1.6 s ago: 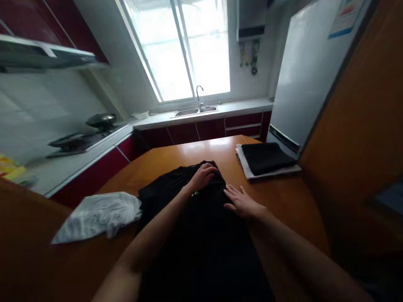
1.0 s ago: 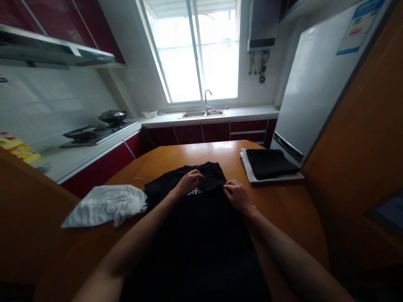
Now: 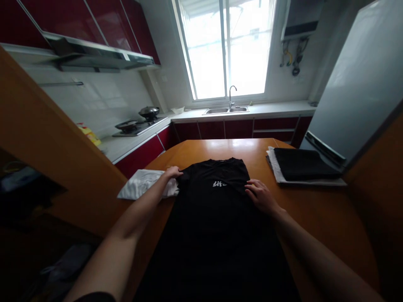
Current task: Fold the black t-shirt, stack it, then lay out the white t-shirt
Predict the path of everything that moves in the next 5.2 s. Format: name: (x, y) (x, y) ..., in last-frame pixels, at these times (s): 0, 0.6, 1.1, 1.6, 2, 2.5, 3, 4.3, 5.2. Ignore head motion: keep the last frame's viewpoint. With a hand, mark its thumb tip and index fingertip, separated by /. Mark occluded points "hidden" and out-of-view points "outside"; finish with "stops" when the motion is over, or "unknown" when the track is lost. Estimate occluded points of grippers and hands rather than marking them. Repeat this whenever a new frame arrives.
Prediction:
black t-shirt with yellow and white print: (215, 220) (216, 220) (217, 219) (212, 222) (212, 224) (221, 217) (220, 210) (221, 228) (222, 225)
left hand: (183, 173)/(181, 172) (208, 165)/(207, 164) (187, 187)/(191, 181) (182, 190)/(188, 189) (180, 188)/(187, 183) (197, 166)/(196, 166) (205, 163)/(202, 160) (178, 211)/(187, 206) (195, 184)/(195, 176)
right hand: (247, 190)/(244, 188) (249, 190)/(245, 190) (229, 193)/(224, 192) (213, 181)/(211, 183) (223, 177)/(219, 177) (242, 165)/(245, 165) (238, 159)/(243, 158) (263, 212)/(252, 210) (248, 180)/(248, 178)

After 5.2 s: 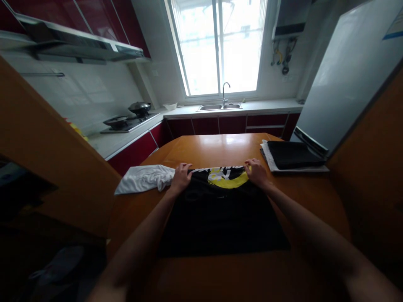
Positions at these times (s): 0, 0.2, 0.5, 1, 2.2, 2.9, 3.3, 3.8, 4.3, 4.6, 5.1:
black t-shirt with yellow and white print: (222, 211) (222, 211) (223, 211) (223, 211) (221, 199) (221, 197) (221, 197) (221, 198) (223, 172) (226, 184) (226, 187)
left hand: (195, 176)/(194, 169) (198, 199)/(202, 189) (194, 199)/(196, 200) (197, 169)/(192, 166) (195, 158)/(192, 157) (208, 170)/(209, 162) (208, 169)/(208, 163) (199, 162)/(197, 159) (192, 152)/(190, 150) (196, 184)/(197, 185) (194, 205)/(200, 205)
right hand: (245, 170)/(245, 168) (245, 194)/(242, 191) (252, 204)/(249, 207) (246, 169)/(247, 162) (244, 156)/(247, 152) (231, 168)/(231, 160) (232, 169)/(231, 162) (241, 159)/(242, 156) (246, 139)/(246, 139) (263, 167)/(260, 169) (270, 193)/(265, 195)

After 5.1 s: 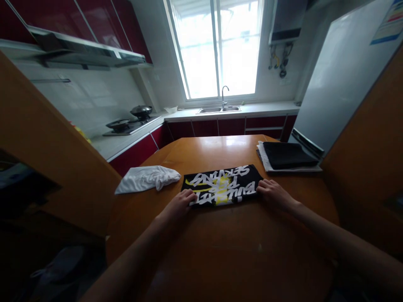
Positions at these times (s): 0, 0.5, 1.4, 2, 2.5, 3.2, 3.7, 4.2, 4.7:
black t-shirt with yellow and white print: (222, 186) (222, 177) (223, 184) (223, 184) (222, 184) (230, 188) (217, 190) (212, 191) (213, 191)
left hand: (190, 204)/(196, 203) (190, 168)/(191, 169) (206, 192)/(208, 188) (221, 178)/(218, 171) (223, 177)/(220, 170) (228, 181)/(228, 175) (202, 170)/(201, 167) (199, 184)/(201, 174) (202, 180)/(205, 171)
right hand: (264, 192)/(259, 194) (253, 158)/(250, 158) (251, 181)/(249, 181) (235, 173)/(236, 166) (254, 172)/(257, 171) (263, 177)/(261, 171) (204, 182)/(207, 175) (226, 179)/(225, 172) (218, 183)/(221, 173)

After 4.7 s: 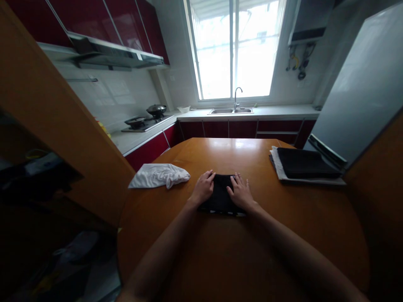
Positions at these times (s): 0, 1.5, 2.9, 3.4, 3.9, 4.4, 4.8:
black t-shirt with yellow and white print: (222, 195) (244, 198) (306, 158) (301, 159) stops
white t-shirt: (158, 175) (158, 175) (158, 175) (158, 175) (158, 175) (156, 176) (221, 182)
right hand: (227, 187)/(230, 176) (259, 189)/(261, 187) unknown

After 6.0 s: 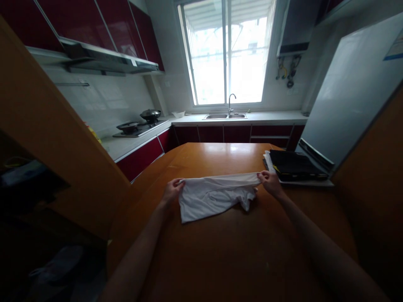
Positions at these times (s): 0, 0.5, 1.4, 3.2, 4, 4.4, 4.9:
white t-shirt: (217, 195) (220, 196) (222, 176) (236, 180) (205, 198) (222, 201) (224, 207)
left hand: (187, 182)/(186, 180) (191, 185)/(190, 192) (189, 166)/(188, 164) (223, 190)/(221, 193) (164, 217)/(162, 221) (187, 175)/(190, 172) (190, 167)/(186, 165)
right hand: (256, 173)/(258, 179) (253, 170)/(254, 170) (261, 157)/(260, 159) unknown

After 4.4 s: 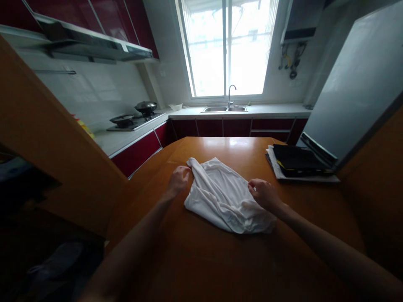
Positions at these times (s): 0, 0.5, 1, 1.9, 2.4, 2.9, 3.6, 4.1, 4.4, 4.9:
white t-shirt: (224, 197) (224, 201) (226, 167) (223, 170) (223, 189) (215, 127) (226, 187) (227, 208) (231, 210) (232, 207)
left hand: (187, 171)/(190, 168) (190, 162)/(186, 160) (196, 148)/(193, 142) (191, 188)/(192, 190) (179, 220)/(179, 221) (183, 100)/(184, 101) (177, 223)/(186, 214) (180, 207)/(179, 196) (181, 217)/(183, 207) (217, 271)/(221, 267)
right hand: (248, 187)/(247, 189) (216, 169)/(214, 169) (241, 147)/(242, 143) (239, 195)/(238, 188) (269, 227)/(272, 222) (260, 101)/(256, 102) (275, 217)/(269, 218) (278, 209)/(275, 198) (287, 218)/(284, 206) (271, 253)/(264, 253)

